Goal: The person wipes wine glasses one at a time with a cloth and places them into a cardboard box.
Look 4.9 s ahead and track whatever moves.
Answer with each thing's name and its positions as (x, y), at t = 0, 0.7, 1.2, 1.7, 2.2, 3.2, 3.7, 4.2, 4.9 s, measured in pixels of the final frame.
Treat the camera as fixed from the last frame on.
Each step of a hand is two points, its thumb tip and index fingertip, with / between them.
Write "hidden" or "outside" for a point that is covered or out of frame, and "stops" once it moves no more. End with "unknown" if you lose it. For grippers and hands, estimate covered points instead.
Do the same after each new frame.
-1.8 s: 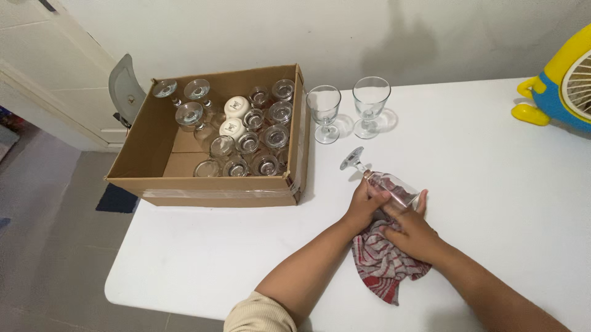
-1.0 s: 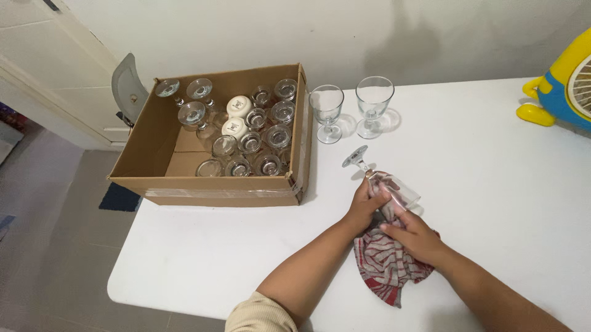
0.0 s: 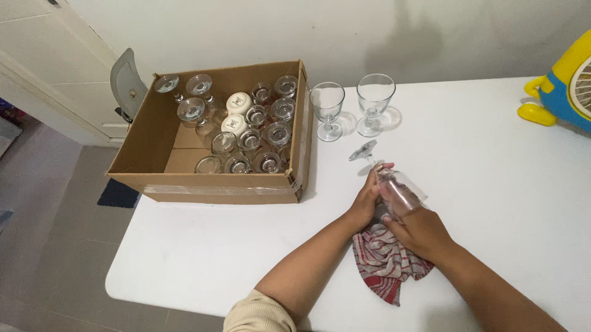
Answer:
clear stemmed wine glass: (387, 182) (387, 187) (387, 186) (385, 182) (384, 186) (401, 187) (394, 187) (405, 188) (402, 191)
red and grey striped cloth: (388, 259) (389, 260) (389, 259) (389, 257) (408, 238) (401, 249) (395, 253) stops
left hand: (377, 185)/(387, 163) (386, 188)/(392, 172) (387, 190)/(393, 170) (385, 184)/(387, 171) (382, 185)/(388, 172) (391, 191)/(396, 178) (396, 200)/(389, 176) (392, 190)/(401, 176) (405, 218)/(398, 181)
right hand: (389, 220)/(384, 183) (385, 226)/(384, 189) (390, 221)/(386, 195) (397, 223)/(382, 193) (442, 193)/(426, 177) (426, 191)/(408, 185) (400, 207)/(406, 176) (414, 199)/(423, 170) (414, 204)/(417, 175)

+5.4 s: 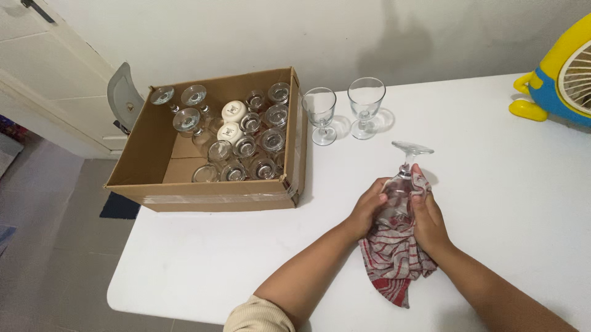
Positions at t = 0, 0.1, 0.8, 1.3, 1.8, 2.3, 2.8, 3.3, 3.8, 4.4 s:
clear stemmed wine glass: (400, 187) (399, 187) (413, 203) (417, 203) (412, 200) (405, 198) (406, 199) (402, 204) (412, 222) (410, 220)
red and grey striped cloth: (395, 251) (393, 252) (403, 251) (410, 255) (412, 270) (413, 270) (409, 270) (434, 236) (433, 260) (435, 254)
left hand: (386, 194)/(395, 184) (393, 208)/(397, 183) (402, 228)/(404, 203) (407, 231)/(411, 201) (410, 229)/(396, 193) (395, 225)/(398, 194) (406, 225)/(388, 192) (394, 221)/(399, 198) (401, 237)/(412, 216) (401, 233)/(412, 218)
right hand: (413, 193)/(414, 169) (408, 200)/(413, 169) (425, 184)/(413, 188) (440, 183)/(423, 195) (419, 192)/(409, 190) (401, 204)/(391, 187) (408, 194)/(398, 189) (490, 179)/(481, 156) (420, 195)/(426, 183) (420, 189)/(434, 192)

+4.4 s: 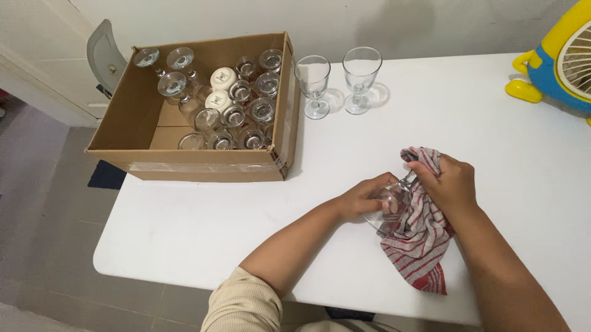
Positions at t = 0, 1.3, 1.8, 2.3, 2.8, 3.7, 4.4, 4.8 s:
clear stemmed wine glass: (398, 194) (396, 191) (398, 203) (395, 208) (394, 208) (395, 212) (392, 189) (392, 189)
left hand: (388, 206)/(400, 192) (382, 204)/(401, 192) (381, 214)/(401, 203) (373, 216)/(401, 204) (378, 217)/(399, 205) (378, 220)/(400, 209) (375, 191)/(399, 187) (377, 191)/(399, 189)
right hand: (410, 163)/(424, 166) (436, 152)/(406, 149) (423, 174)/(414, 173) (419, 166)/(420, 183) (423, 208)/(421, 196) (421, 177)/(419, 182) (492, 146)/(463, 148) (419, 164)/(419, 154)

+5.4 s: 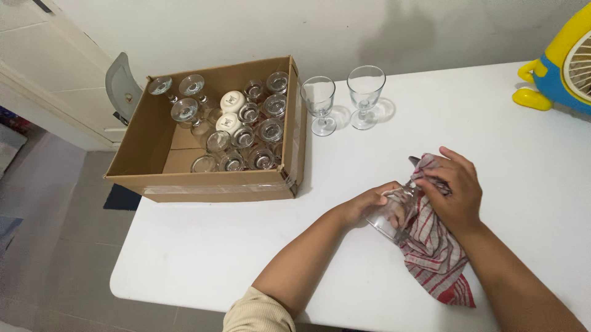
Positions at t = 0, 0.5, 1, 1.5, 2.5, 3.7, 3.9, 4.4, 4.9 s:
clear stemmed wine glass: (403, 200) (401, 200) (410, 193) (406, 200) (376, 222) (365, 217) (389, 214) (370, 220) (359, 222)
red and grey striped cloth: (434, 241) (435, 240) (438, 235) (439, 238) (423, 252) (405, 255) (410, 245) (406, 249) (403, 256)
left hand: (386, 199)/(409, 199) (379, 197)/(407, 199) (393, 192)/(410, 188) (389, 212)/(412, 208) (353, 226)/(390, 236) (340, 212)/(381, 233) (367, 211)/(388, 218) (351, 226)/(383, 231) (337, 214)/(370, 239)
right hand: (415, 180)/(430, 169) (425, 177)/(429, 163) (438, 170)/(441, 155) (431, 173)/(427, 154) (401, 188)/(394, 177) (387, 188)/(384, 173) (405, 177)/(404, 169) (384, 189)/(385, 174) (377, 191)/(372, 172)

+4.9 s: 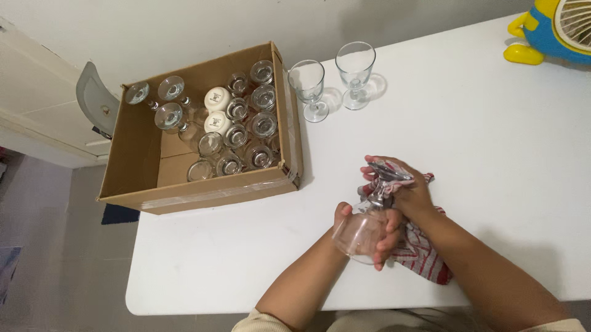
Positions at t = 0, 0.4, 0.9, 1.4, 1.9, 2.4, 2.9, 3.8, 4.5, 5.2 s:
clear stemmed wine glass: (371, 213) (392, 207) (384, 210) (374, 206) (388, 206) (378, 204) (369, 187) (353, 185) (354, 185) (394, 186)
red and grey striped cloth: (419, 240) (422, 238) (416, 228) (417, 237) (422, 250) (419, 248) (411, 242) (411, 238) (409, 238) (409, 246)
left hand: (347, 208)/(385, 229) (399, 221)/(393, 205) (362, 206)/(399, 219) (353, 206)/(391, 218) (389, 214)/(398, 210) (373, 210)/(395, 202) (380, 200)/(360, 177) (376, 208)/(341, 167) (364, 204)/(352, 171) (372, 188)/(374, 170)
right hand: (384, 177)/(376, 158) (385, 173)/(392, 159) (408, 160)/(400, 159) (411, 159)/(364, 160) (384, 170)/(376, 186) (378, 187)/(362, 175) (396, 184)/(374, 189) (380, 198)/(371, 177) (384, 195)/(368, 182) (398, 181)/(386, 170)

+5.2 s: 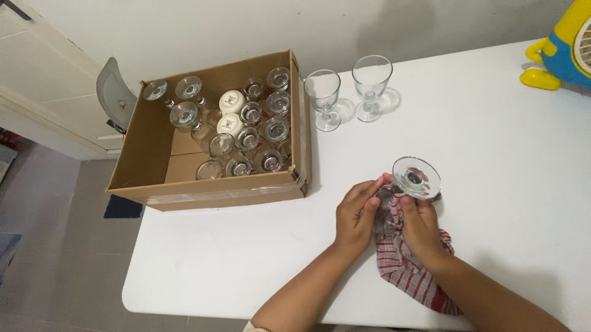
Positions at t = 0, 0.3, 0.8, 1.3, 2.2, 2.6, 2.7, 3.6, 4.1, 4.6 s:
clear stemmed wine glass: (401, 197) (403, 200) (372, 187) (368, 189) (395, 206) (373, 195) (391, 207) (365, 202) (373, 210) (347, 196)
left hand: (378, 197)/(381, 179) (399, 227)/(376, 175) (374, 211)/(354, 174) (361, 207)/(361, 181) (403, 236)/(379, 190) (384, 224)/(372, 181) (397, 237)/(383, 193) (362, 220)/(356, 176) (367, 229)/(372, 184) (344, 215)/(351, 182)
right hand: (405, 193)/(393, 181) (410, 194)/(397, 185) (393, 203)/(384, 183) (385, 210)/(385, 183) (387, 196)/(374, 179) (393, 200)/(378, 183) (386, 204)/(375, 186) (393, 194)/(369, 198) (389, 197)/(366, 202) (387, 202)/(369, 185)

